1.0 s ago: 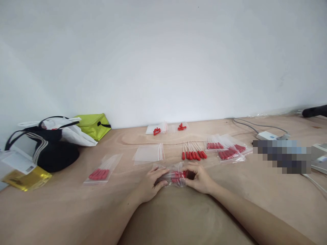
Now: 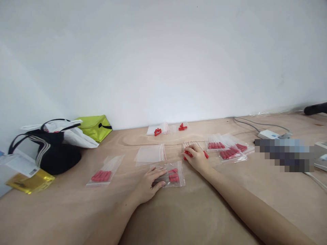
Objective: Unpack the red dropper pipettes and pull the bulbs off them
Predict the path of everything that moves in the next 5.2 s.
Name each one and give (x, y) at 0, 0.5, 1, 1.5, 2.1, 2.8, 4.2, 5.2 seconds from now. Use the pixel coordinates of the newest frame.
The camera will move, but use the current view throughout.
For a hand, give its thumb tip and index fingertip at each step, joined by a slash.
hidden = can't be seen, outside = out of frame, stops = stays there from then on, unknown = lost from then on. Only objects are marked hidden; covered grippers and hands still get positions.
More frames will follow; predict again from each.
clear zip bag: (168, 175) (168, 175) (168, 175) (169, 176) (169, 176) (169, 176) (167, 176) (147, 155)
red dropper pipette: (187, 155) (179, 153) (169, 151) stops
bunch of red dropper pipettes: (171, 176) (171, 176) (171, 176) (173, 179) (177, 178) (176, 181) (200, 171) (179, 151)
left hand: (164, 182)/(169, 172) (164, 182)/(169, 171) (165, 184)/(170, 172) (167, 182)/(172, 173) (167, 184)/(172, 171) (168, 184)/(172, 171) (164, 187)/(165, 176) (142, 154)/(137, 149)
right hand: (185, 152)/(183, 152) (183, 157)/(186, 157) (180, 181)/(178, 171) (179, 188)/(175, 175) (181, 179)/(178, 178) (181, 184)/(175, 179) (206, 170)/(202, 171) (178, 157)/(176, 155)

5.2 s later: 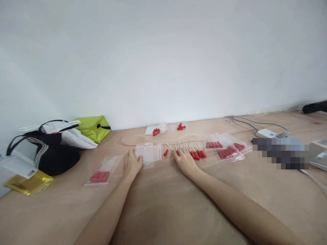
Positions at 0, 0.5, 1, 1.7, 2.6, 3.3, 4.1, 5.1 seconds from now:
clear zip bag: (104, 171) (106, 171) (134, 175) (187, 185) (190, 182) (190, 188) stops
bunch of red dropper pipettes: (103, 176) hidden hidden (178, 183) (183, 179) (183, 185) (181, 184) (180, 184)
pair of red dropper pipettes: (96, 176) hidden hidden (180, 173) (182, 170) hidden hidden (184, 174)
left hand: (140, 155)/(136, 149) (120, 167)/(110, 163) unknown
right hand: (176, 157)/(174, 154) (185, 165)/(184, 164) (190, 166)/(190, 168) (193, 171)/(192, 166) (181, 169)/(176, 166) (174, 174)/(174, 178) (177, 172)/(176, 175) (181, 179)/(179, 172)

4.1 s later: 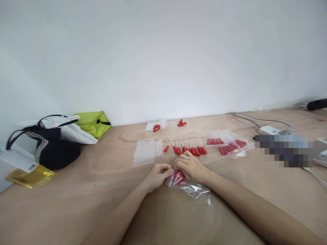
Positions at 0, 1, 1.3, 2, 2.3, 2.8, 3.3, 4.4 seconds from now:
clear zip bag: (190, 184) (188, 184) (186, 183) (187, 182) (186, 178) (184, 169) (183, 171) (180, 170)
bunch of red dropper pipettes: (180, 180) (180, 180) (180, 181) (180, 181) (180, 178) (180, 173) (179, 174) (169, 171)
pair of red dropper pipettes: hidden (184, 170) (183, 170) (182, 170) (181, 167) (179, 164) (177, 165) (176, 165)
left hand: (177, 171)/(174, 173) (171, 169)/(169, 172) (166, 155)/(164, 152) (169, 156)/(169, 157) (168, 174)/(170, 175) (173, 181)/(173, 168) (174, 178)/(171, 170) (168, 174)/(168, 171)
right hand: (177, 168)/(176, 171) (180, 175)/(179, 168) (185, 192)/(183, 175) (189, 204)/(182, 175) (191, 193)/(183, 174) (190, 174)/(190, 169) (189, 176)/(189, 171) (188, 174)/(188, 171)

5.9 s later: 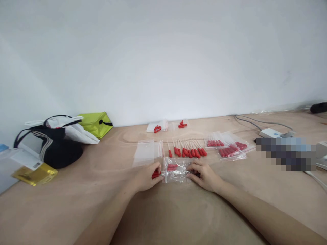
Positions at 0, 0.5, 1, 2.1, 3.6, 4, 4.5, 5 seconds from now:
clear zip bag: (178, 170) (179, 170) (180, 171) (182, 172) (182, 173) (181, 180) (142, 149) (142, 152)
bunch of red dropper pipettes: (158, 174) (142, 165) (171, 151) stops
pair of red dropper pipettes: (174, 167) (174, 167) (174, 166) (174, 167) (169, 151) stops
left hand: (161, 178)/(158, 176) (148, 163)/(141, 162) (173, 145)/(173, 148) (171, 172)/(172, 166) (170, 153)/(173, 150) (168, 171)/(162, 164) (136, 154)/(129, 150) (158, 156)/(158, 148)
right hand: (188, 175)/(187, 173) (188, 175)/(187, 174) (188, 175)/(187, 173) (189, 171)/(185, 166) (188, 172)/(185, 170) (187, 180)/(183, 174) stops

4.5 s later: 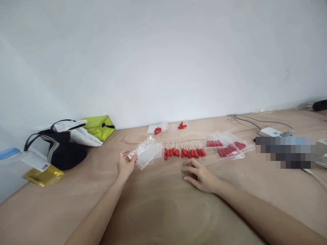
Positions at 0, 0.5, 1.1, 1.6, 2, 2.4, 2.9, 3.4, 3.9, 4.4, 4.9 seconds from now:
clear zip bag: (145, 157) (143, 154) (133, 156) (131, 157) stops
clear zip bag: (142, 150) (142, 153) (131, 156) stops
empty clear zip bag: (155, 151) (155, 151) (155, 151) (150, 151) (149, 149) (118, 138) (139, 152) stops
clear zip bag: (228, 148) (228, 148) (229, 151) (228, 149) (228, 150) (229, 149) (227, 149) (192, 169) (171, 181) (174, 180) (171, 178)
bunch of red dropper pipettes: (225, 151) (225, 151) (225, 153) (224, 153) (224, 153) (225, 153) (225, 152) (195, 175) (176, 185) (177, 183) (178, 180)
left hand: (136, 155)/(130, 152) (159, 157)/(159, 150) (150, 160)/(154, 154) (160, 165)/(161, 156) (157, 163)/(157, 148) (130, 151)/(118, 141) (145, 166)/(148, 161) (151, 166)/(151, 157) (160, 177)/(163, 166) (174, 191)/(177, 175) (176, 187)/(176, 174)
right hand: (186, 180)/(181, 172) (187, 179)/(182, 173) (212, 142)/(217, 141) (214, 141)/(228, 140) (214, 141)/(230, 140) (214, 142)/(229, 140) (227, 136)/(230, 138) (192, 144)/(194, 147) (177, 164)/(179, 166) (185, 174)/(188, 177) (187, 176)/(184, 179)

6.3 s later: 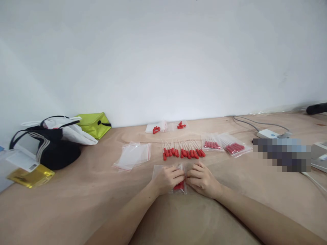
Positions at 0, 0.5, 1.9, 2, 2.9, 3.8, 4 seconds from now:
bunch of red dropper pipettes: (178, 185) (177, 185) (177, 179) (178, 179) (191, 171) (201, 142) (192, 144)
left hand: (183, 178)/(183, 180) (182, 178)/(179, 181) (167, 186)/(171, 173) stops
right hand: (188, 179)/(187, 184) (187, 179)/(190, 185) (184, 187)/(184, 176) (185, 187)/(184, 177) (193, 175)/(195, 168) (204, 142)/(206, 142) (189, 145)/(190, 145)

